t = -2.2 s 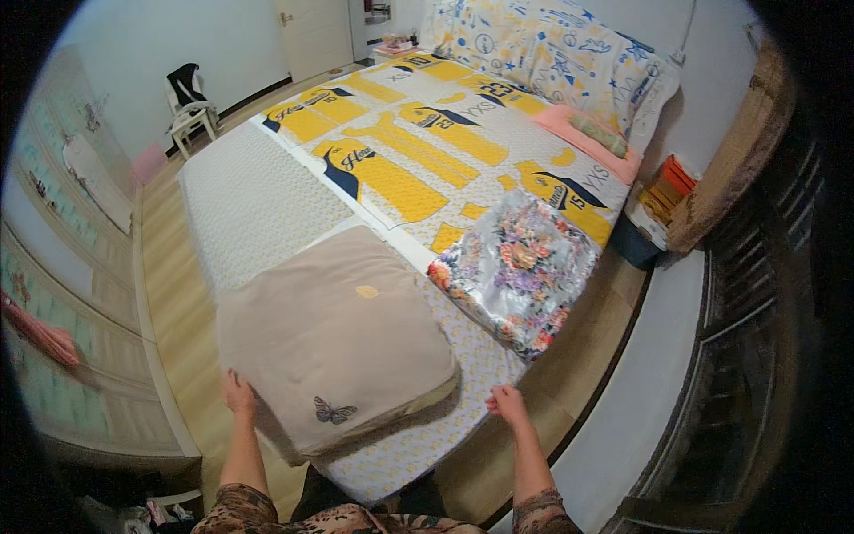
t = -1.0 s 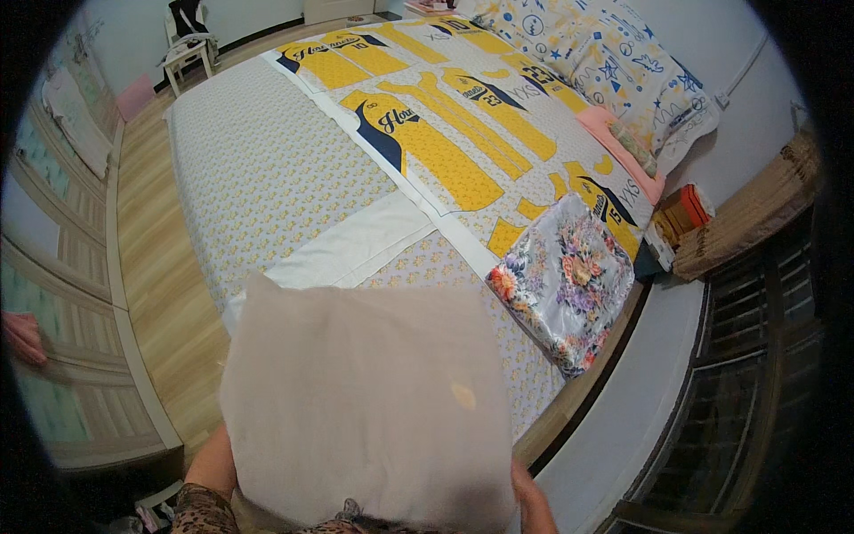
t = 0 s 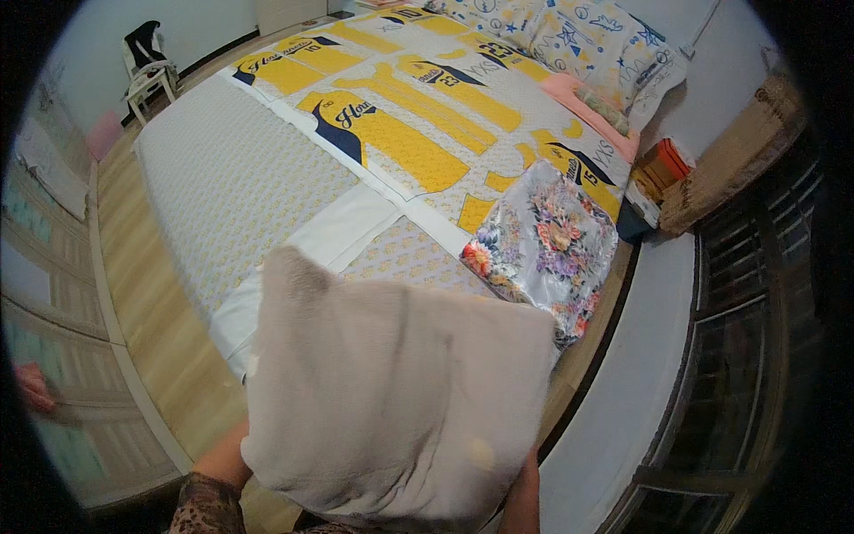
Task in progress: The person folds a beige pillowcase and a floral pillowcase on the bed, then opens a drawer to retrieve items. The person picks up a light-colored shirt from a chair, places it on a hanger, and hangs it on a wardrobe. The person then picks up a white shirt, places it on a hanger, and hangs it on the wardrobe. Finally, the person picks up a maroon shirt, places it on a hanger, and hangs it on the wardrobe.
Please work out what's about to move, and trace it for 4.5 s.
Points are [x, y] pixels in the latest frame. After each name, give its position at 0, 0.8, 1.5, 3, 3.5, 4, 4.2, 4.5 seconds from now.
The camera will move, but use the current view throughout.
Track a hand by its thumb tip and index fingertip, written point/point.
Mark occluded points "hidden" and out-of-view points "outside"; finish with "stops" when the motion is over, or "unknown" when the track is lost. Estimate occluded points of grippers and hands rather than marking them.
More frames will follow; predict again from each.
folded beige blanket with butterfly: [396, 398] [439, 382] [413, 395] [434, 371] [413, 376] [403, 377] [404, 382] [414, 376]
left hand: [331, 328]/[321, 309] [386, 367]/[390, 349] [355, 371]/[361, 355] [418, 329]/[421, 303] [276, 375]/[283, 379] [395, 461]/[392, 418] [385, 446]/[397, 416] [313, 405]/[318, 404]

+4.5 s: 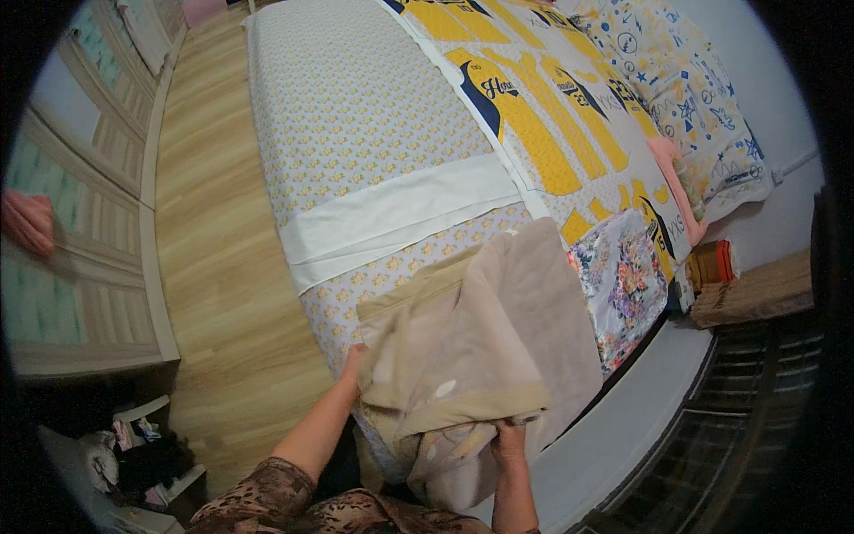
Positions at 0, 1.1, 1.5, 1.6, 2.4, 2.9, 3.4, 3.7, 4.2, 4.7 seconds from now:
folded beige blanket with butterfly: [483, 350] [490, 365] [490, 365] [491, 366] [477, 365] [469, 362] [480, 351] stops
left hand: [373, 343]/[373, 343] [392, 370]/[387, 359] [423, 376]/[413, 365] [417, 393]/[408, 381] [345, 384]/[332, 385] [321, 360]/[323, 360] [407, 346]/[411, 323] [440, 332]/[445, 307] [467, 357]/[476, 337] [481, 390]/[481, 367]
right hand: [489, 414]/[496, 401] [524, 375]/[530, 355] [543, 381]/[546, 369] [548, 383]/[551, 370] [500, 359]/[503, 348] [399, 333]/[399, 314] [424, 381]/[429, 357] [506, 350]/[516, 329] [543, 391]/[555, 375] [534, 414]/[547, 397]

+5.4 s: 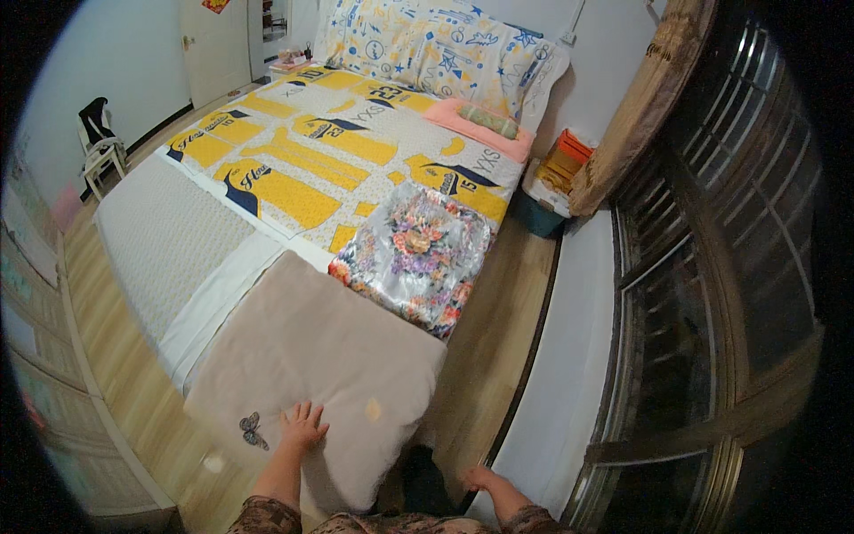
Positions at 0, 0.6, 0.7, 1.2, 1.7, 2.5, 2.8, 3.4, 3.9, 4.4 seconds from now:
floral satin pillowcase: [416, 256] [416, 256] [416, 256] [416, 256] [410, 260] [415, 246] [414, 254] [354, 269] [318, 392] [315, 387]
left hand: [325, 427]/[318, 408] [319, 423]/[307, 405] [319, 423]/[306, 404] [341, 391]/[333, 393] [386, 307]/[373, 317] [391, 296]/[387, 308] [383, 309]/[385, 313] [300, 342]/[302, 336] [282, 477]/[289, 486] [267, 478]/[258, 483]
right hand: [461, 472]/[464, 478] [482, 397]/[481, 403] [470, 383]/[470, 388] [468, 302]/[469, 302] [457, 234]/[468, 217] [460, 226]/[455, 224] [460, 237]/[455, 235] [438, 228]/[423, 216] [384, 336]/[376, 318] [390, 341]/[390, 330]

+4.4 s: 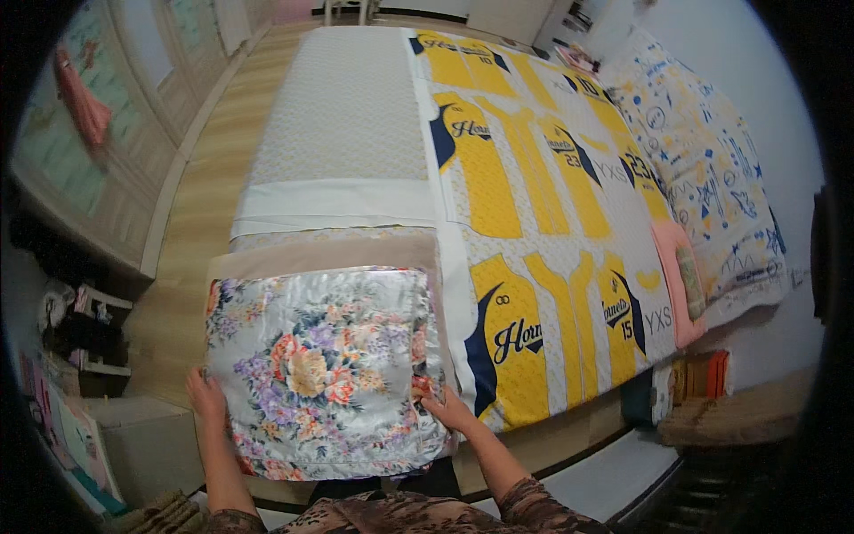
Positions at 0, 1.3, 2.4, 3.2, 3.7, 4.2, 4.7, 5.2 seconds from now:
floral satin pillowcase: [324, 370] [313, 353] stops
left hand: [212, 377]/[202, 371] [452, 358]/[448, 355] [269, 427]/[257, 408] [238, 508]/[237, 513] [187, 449]/[189, 458] [144, 368]/[147, 375] [130, 295]/[128, 303] [163, 216]/[158, 223]
right hand: [424, 400]/[437, 388] [458, 453]/[454, 447] [385, 423]/[390, 392] [296, 389]/[305, 365] [287, 382]/[303, 379] [295, 381]/[308, 391] [248, 320]/[256, 324] [257, 300]/[259, 309]

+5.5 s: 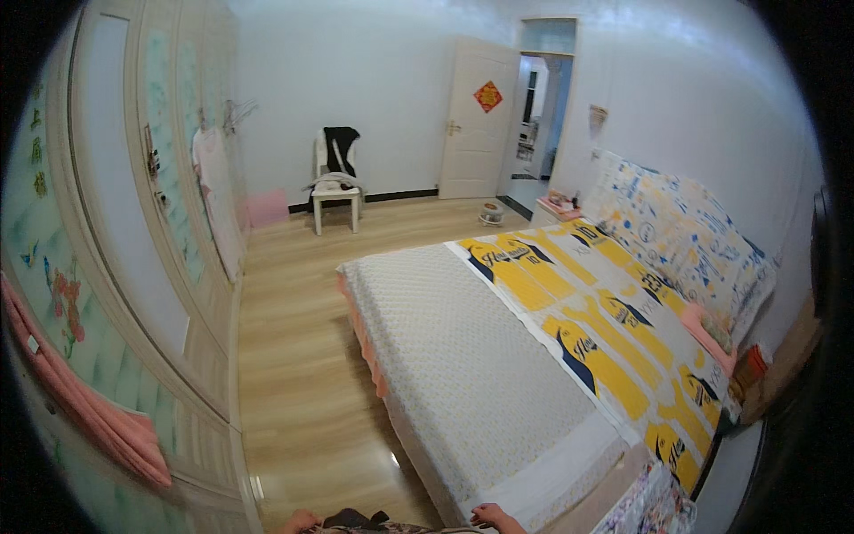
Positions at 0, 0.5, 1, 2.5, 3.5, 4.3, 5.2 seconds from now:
left hand: [323, 514]/[319, 522] [313, 439]/[307, 444] [405, 428]/[397, 427] outside unknown
right hand: [474, 511]/[473, 516] [459, 497]/[457, 502] outside outside unknown

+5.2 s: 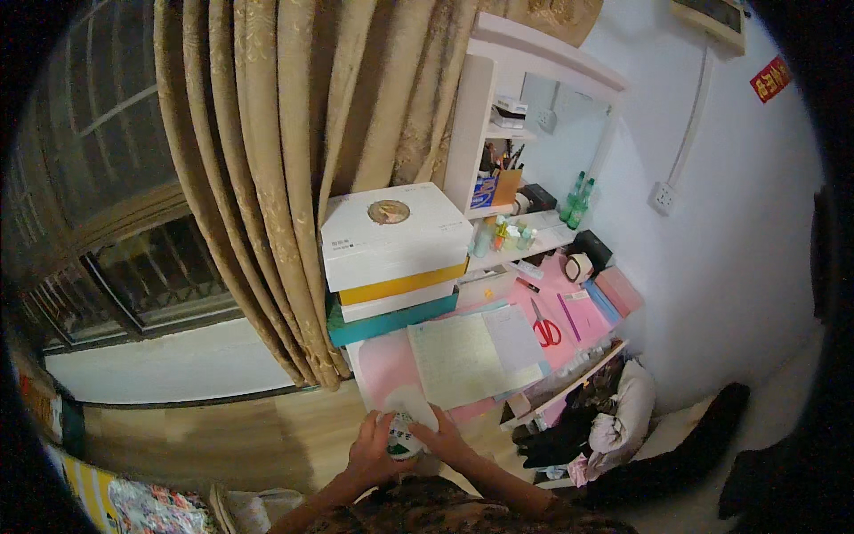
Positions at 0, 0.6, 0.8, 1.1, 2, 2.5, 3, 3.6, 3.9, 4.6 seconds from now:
round white container with green label: [402, 437] [450, 399] [476, 374] [488, 351] [491, 331] stops
white tissue cloth: [411, 405] [457, 377] [491, 353] [524, 325] hidden hidden [532, 309] stops
white box with gold emblem: [394, 230] [394, 230] [394, 230] [394, 230] [389, 229] [386, 231] [389, 241] [388, 276] [389, 347] [413, 389]
left hand: [418, 458]/[393, 415] [456, 418]/[441, 382] [479, 397]/[467, 363] [490, 377]/[481, 344] [333, 277]/[325, 286] [326, 252]/[320, 263] [319, 269]/[315, 279] [316, 313]/[310, 303] [331, 409]/[310, 375] [377, 436]/[352, 407]
right hand: [414, 428]/[420, 409] [455, 393]/[463, 378] [491, 369]/[499, 351] [514, 353]/[523, 333] [461, 237]/[469, 240] [457, 230]/[459, 240] [464, 253]/[464, 252] [473, 288]/[470, 280] [480, 361]/[477, 344] [474, 393]/[474, 382]

